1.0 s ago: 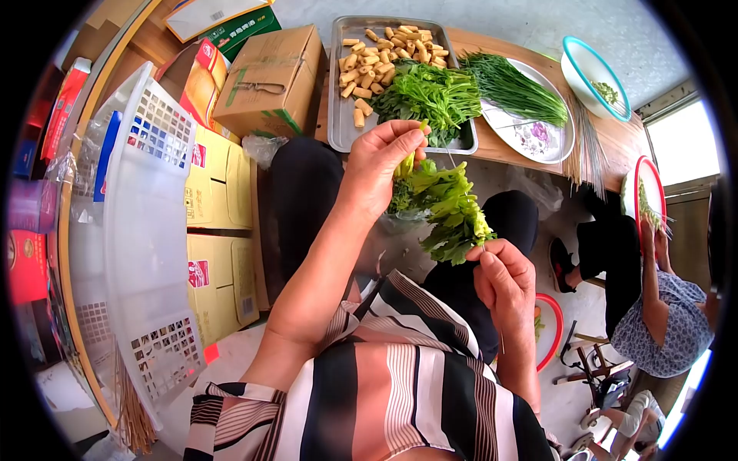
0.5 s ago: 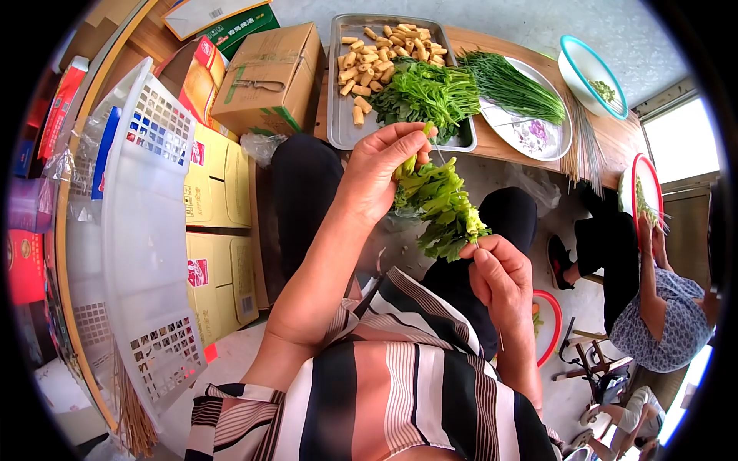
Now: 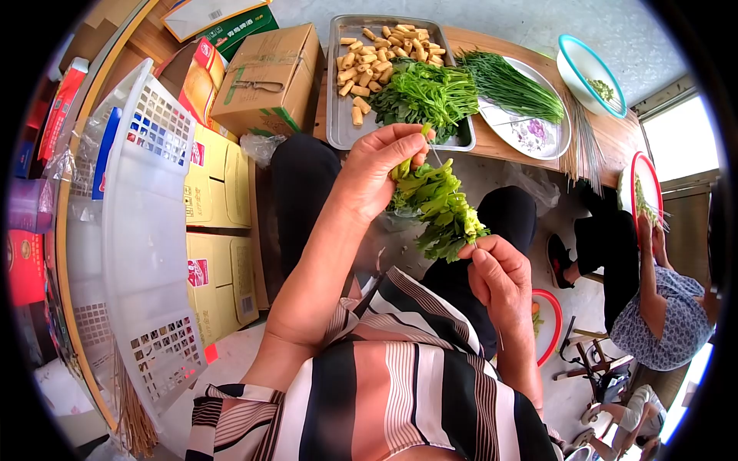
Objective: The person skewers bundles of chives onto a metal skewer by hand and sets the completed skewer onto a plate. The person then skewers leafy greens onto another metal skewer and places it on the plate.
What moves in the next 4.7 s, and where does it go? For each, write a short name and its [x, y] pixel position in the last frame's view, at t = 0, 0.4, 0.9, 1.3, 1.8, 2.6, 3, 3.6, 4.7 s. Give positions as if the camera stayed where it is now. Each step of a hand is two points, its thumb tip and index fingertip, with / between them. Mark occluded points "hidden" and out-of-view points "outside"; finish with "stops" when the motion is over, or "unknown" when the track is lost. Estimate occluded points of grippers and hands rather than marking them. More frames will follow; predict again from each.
metal skewer of leafy greens: [444, 205] [441, 206] [394, 170] [388, 166] [386, 165] [389, 169] [392, 169] [388, 170] [385, 176]
left hand: [417, 138]/[427, 132] [435, 163]/[443, 154] [389, 128]/[397, 122] [380, 127]/[388, 123] [378, 128]/[386, 126] [386, 134]/[393, 129] [386, 136]/[393, 132] [390, 145]/[397, 137] [394, 167]/[399, 156]

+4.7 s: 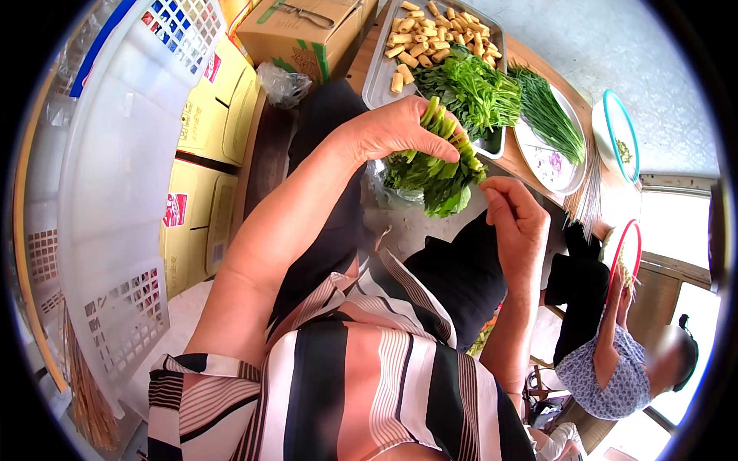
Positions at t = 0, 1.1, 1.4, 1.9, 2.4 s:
metal skewer of leafy greens: [441, 165] [441, 168] [440, 162] [542, 144] [576, 108]
left hand: [458, 160]/[462, 149] [464, 162]/[476, 149] [460, 150]/[471, 136] [446, 107]/[450, 111] [466, 125]/[463, 129]
right hand: [491, 191]/[489, 187] [490, 189]/[487, 186] [502, 206]/[502, 200] [565, 201]/[561, 197] [589, 139]/[585, 140]

